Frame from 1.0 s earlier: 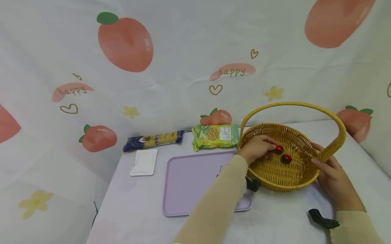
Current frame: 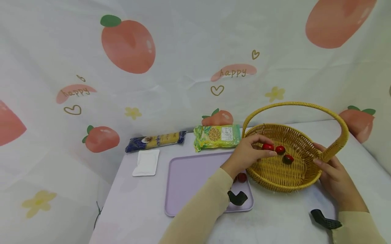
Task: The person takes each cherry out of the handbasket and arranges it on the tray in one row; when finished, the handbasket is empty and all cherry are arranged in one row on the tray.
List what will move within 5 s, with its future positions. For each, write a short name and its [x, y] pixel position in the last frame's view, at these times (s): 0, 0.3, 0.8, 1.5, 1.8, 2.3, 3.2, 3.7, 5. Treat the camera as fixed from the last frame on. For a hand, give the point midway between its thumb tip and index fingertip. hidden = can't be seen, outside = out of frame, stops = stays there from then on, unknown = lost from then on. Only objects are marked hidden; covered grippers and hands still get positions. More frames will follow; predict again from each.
red cherry: [268, 148] [259, 150] [236, 150] [217, 162] [214, 167] [211, 174] [213, 179] [213, 179] hidden
left hand: [275, 149] [264, 150] [239, 151] [219, 161] [216, 167] [213, 174] [214, 177] [212, 173] [230, 154]

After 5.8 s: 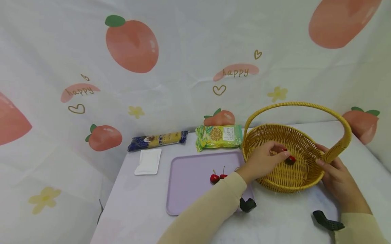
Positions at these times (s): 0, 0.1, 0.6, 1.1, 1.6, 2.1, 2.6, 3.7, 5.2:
red cherry: [290, 160] [290, 160] [290, 160] [291, 165] [293, 170] [294, 175] [294, 172] [286, 166] [221, 169]
left hand: [289, 152] [291, 150] [295, 145] [300, 155] [300, 168] [298, 179] [300, 176] [291, 168] [223, 169]

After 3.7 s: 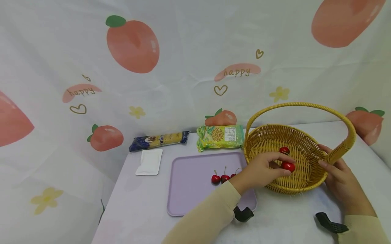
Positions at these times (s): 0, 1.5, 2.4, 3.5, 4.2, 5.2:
red cherry: [288, 167] [222, 170] [202, 174] [205, 180] stops
left hand: [293, 169] [224, 170] [202, 175] [204, 179] [203, 177] [195, 164]

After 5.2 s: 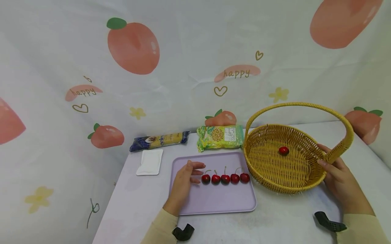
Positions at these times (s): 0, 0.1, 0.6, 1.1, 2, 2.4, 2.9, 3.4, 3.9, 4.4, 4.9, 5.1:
red cherry: [283, 151] [283, 151] [283, 151] [283, 151] [283, 151] [283, 151] [284, 156] [285, 161] [285, 151] [285, 145] [276, 140] [270, 143]
left hand: [196, 164] [197, 161] [217, 152] [253, 144] [282, 128] [286, 131] [292, 145] [290, 163] [291, 154] [291, 147] [281, 140] [275, 143]

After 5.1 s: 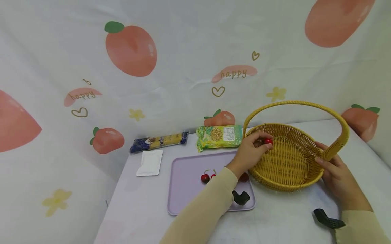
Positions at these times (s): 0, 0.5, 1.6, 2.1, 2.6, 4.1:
red cherry: [268, 142] [260, 150] [213, 161] [197, 168] [194, 173] [196, 179]
left hand: [273, 142] [265, 150] [215, 163] [198, 169] [194, 173] [197, 180]

